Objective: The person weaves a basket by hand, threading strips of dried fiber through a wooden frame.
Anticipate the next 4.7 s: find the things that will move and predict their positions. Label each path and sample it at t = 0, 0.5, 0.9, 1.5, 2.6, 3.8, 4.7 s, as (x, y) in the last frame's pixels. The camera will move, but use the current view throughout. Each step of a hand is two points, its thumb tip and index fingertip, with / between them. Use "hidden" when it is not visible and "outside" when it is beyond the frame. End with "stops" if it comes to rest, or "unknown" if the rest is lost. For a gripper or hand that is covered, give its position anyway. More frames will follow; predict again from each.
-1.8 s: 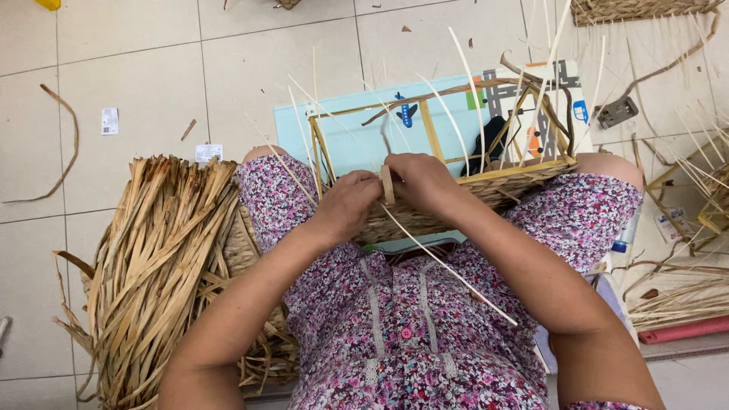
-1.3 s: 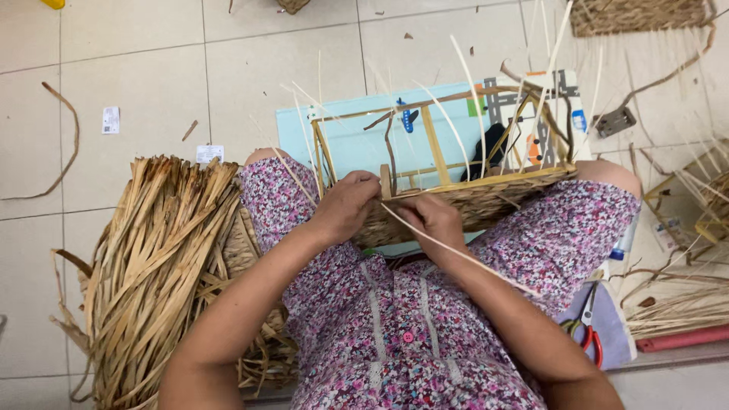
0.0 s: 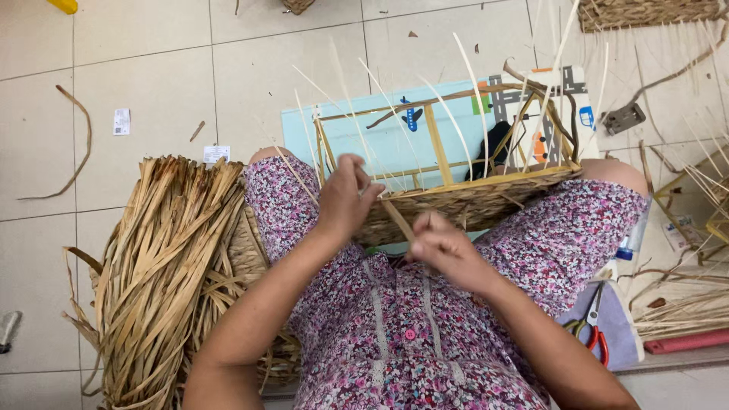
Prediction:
flat brown dried fiber strip: (401, 223) (427, 140) (413, 209) (389, 196) (403, 176) (401, 212) (439, 213)
left hand: (381, 185)/(362, 170) (381, 197)/(383, 192) (383, 197)/(389, 192) (379, 198)/(385, 191) (384, 197)/(388, 191) (380, 197)/(382, 193) (391, 198)/(392, 195)
right hand: (412, 259)/(415, 270) (428, 165)/(413, 135) (419, 171)/(406, 162) (391, 183)/(398, 182) (402, 206)/(399, 206) (405, 224)/(404, 232) (448, 152)/(442, 145)

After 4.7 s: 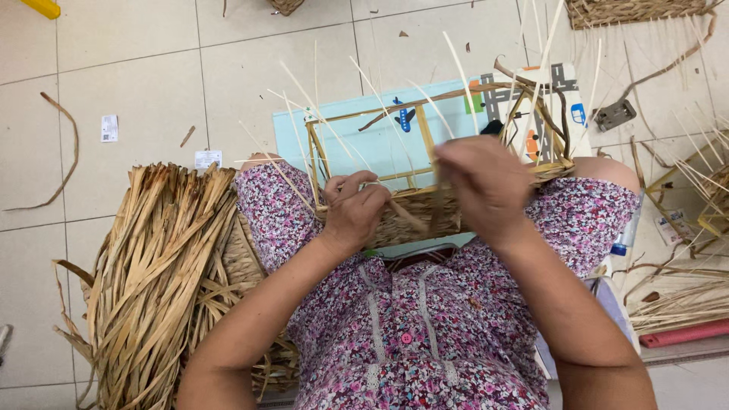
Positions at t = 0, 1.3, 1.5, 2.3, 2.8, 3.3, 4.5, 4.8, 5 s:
flat brown dried fiber strip: (434, 214) (385, 166) (385, 167) (397, 188) (386, 223) (408, 213) (435, 276) (429, 277) (397, 250)
right hand: (441, 153)/(435, 147) (395, 204)/(392, 206) (400, 213)/(398, 216) (402, 231)/(406, 220) (385, 239)/(385, 245) (421, 233)/(420, 245) (434, 155)/(430, 159) (402, 199)/(402, 197) (407, 223)/(405, 215)

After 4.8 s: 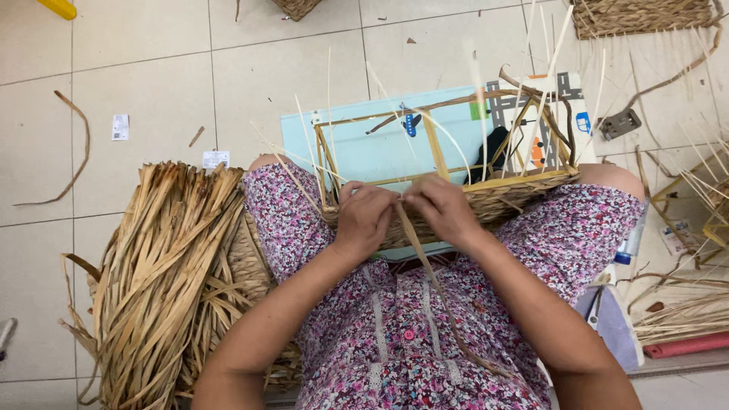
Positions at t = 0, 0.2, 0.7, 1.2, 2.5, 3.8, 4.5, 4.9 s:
flat brown dried fiber strip: (434, 279) (402, 251) (439, 163) (415, 210) (408, 193) (421, 228) (453, 162) (414, 209)
left hand: (392, 203)/(395, 201) (394, 200)/(397, 196) (397, 206)/(401, 200) (397, 206)/(404, 196) (395, 201)/(398, 196) (392, 183)/(375, 166) (400, 199)/(404, 197) (399, 204)/(403, 197)
right hand: (408, 200)/(408, 198) (413, 224)/(411, 217) (436, 145)/(423, 126) (417, 203)/(407, 190) (406, 205)/(410, 204) (437, 257)/(441, 268) (472, 145)/(464, 118) (412, 189)/(406, 178)

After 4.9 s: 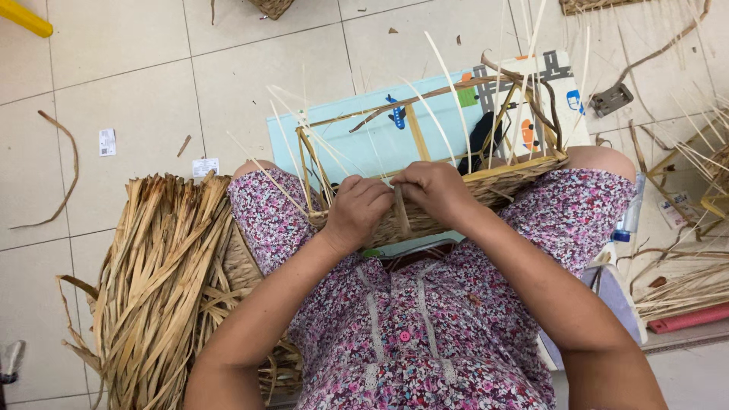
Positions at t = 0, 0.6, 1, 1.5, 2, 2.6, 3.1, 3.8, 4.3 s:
flat brown dried fiber strip: (401, 208) (396, 185) (393, 172) (399, 174) (396, 223) (405, 230) (401, 217) (398, 203) (427, 259)
left hand: (386, 205)/(389, 198) (389, 202)/(389, 195) (388, 197)/(386, 190) (391, 196)/(386, 189) (390, 199)/(393, 181) (394, 183)/(390, 189) (380, 203)/(384, 193) (392, 204)/(392, 200) (387, 211)/(389, 205)
right hand: (397, 188)/(391, 178) (412, 172)/(416, 158) (395, 204)/(399, 203) (403, 212)/(407, 210) (397, 215)/(393, 223) (414, 268)/(424, 269) (399, 224)/(397, 227) (405, 184)/(407, 176) (395, 185)/(400, 184)

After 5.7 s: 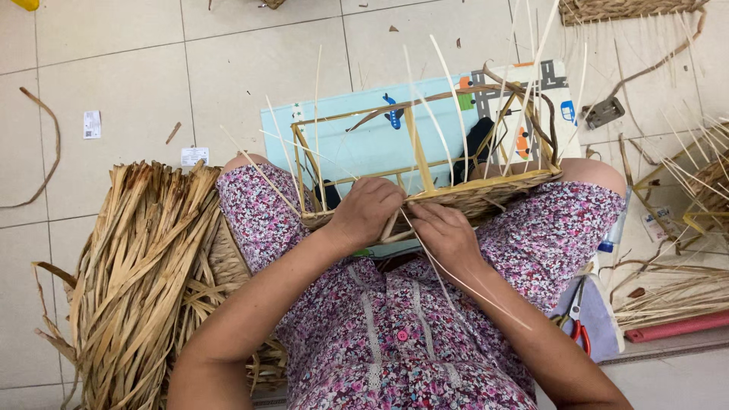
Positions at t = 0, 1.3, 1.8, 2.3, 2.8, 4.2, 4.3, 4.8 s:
flat brown dried fiber strip: (390, 225) (409, 188) (405, 229) (424, 210) (418, 203) (407, 195) (408, 190) (409, 181)
left hand: (394, 210)/(400, 197) (395, 201)/(393, 194) (395, 200)/(388, 196) (410, 198)/(405, 194) (395, 188)/(394, 163) (395, 203)/(402, 200) (394, 201)/(401, 200) (399, 201)/(395, 195)
right hand: (416, 232)/(414, 223) (412, 211)/(416, 203) (412, 267)/(418, 263) (439, 224)/(440, 234) (419, 212)/(410, 218) (417, 177)/(416, 163) (424, 181)/(426, 170) (407, 211)/(413, 210)

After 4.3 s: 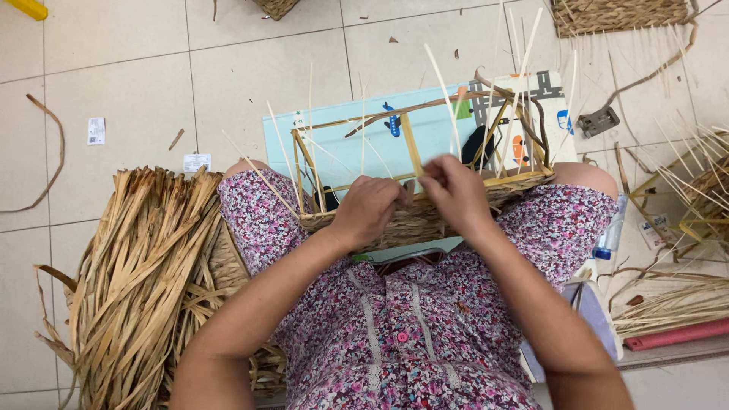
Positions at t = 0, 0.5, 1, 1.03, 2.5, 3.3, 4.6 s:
flat brown dried fiber strip: (408, 191) (409, 183) (394, 230) (398, 230) (413, 193) (420, 181) (435, 227)
right hand: (424, 183)/(426, 172) (407, 213)/(413, 212) (395, 229)/(394, 233) (400, 229)/(399, 234) (414, 182)/(410, 175) (421, 206)/(423, 200) (435, 229)/(436, 241)

